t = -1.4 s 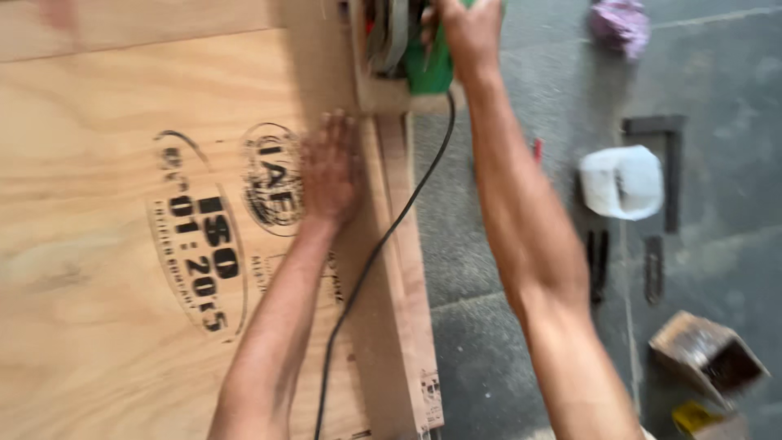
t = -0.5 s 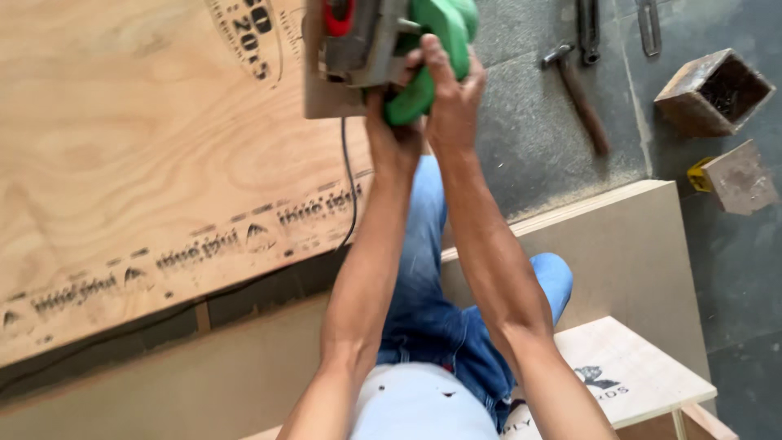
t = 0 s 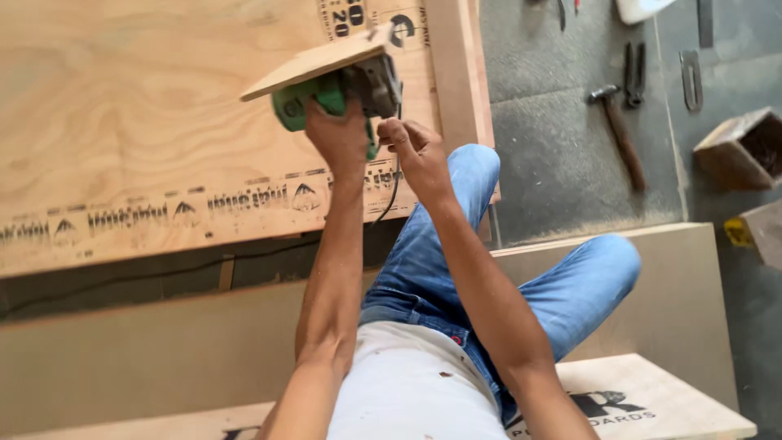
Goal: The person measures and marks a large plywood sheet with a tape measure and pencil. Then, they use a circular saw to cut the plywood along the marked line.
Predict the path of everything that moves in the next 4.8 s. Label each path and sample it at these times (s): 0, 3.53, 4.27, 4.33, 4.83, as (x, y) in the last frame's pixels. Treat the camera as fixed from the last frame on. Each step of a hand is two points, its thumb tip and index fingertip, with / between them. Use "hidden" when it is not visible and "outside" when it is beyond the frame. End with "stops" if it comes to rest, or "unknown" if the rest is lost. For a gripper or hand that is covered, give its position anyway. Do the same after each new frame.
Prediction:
green circular saw with wooden base: (332, 86) outside outside outside outside
left hand: (355, 86)/(332, 83) outside outside outside outside
right hand: (392, 120)/(385, 121) outside outside outside outside

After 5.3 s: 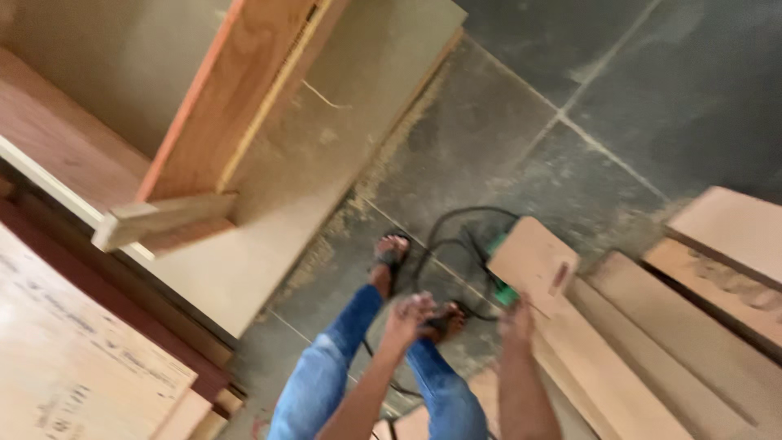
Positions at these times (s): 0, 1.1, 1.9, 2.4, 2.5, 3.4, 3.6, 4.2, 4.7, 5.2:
left hand: (417, 300)/(430, 298) outside outside outside outside outside outside outside outside outside
right hand: (525, 290)/(522, 285) outside outside outside outside outside outside outside outside outside

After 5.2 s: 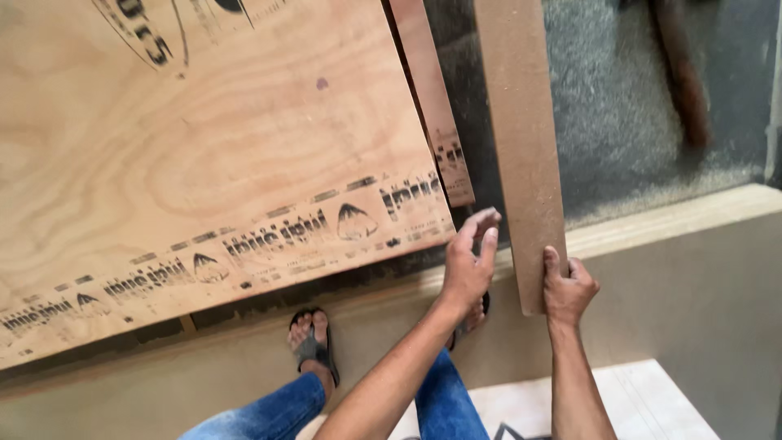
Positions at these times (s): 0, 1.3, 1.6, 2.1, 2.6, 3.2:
long narrow brown wooden strip: (523, 134) outside stops
large plywood sheet with black ISO stamps: (195, 147) outside hidden hidden hidden hidden
left hand: (492, 231)/(490, 213) outside/(220, 422) outside unknown
right hand: (546, 250)/(559, 271) outside/(417, 436) unknown

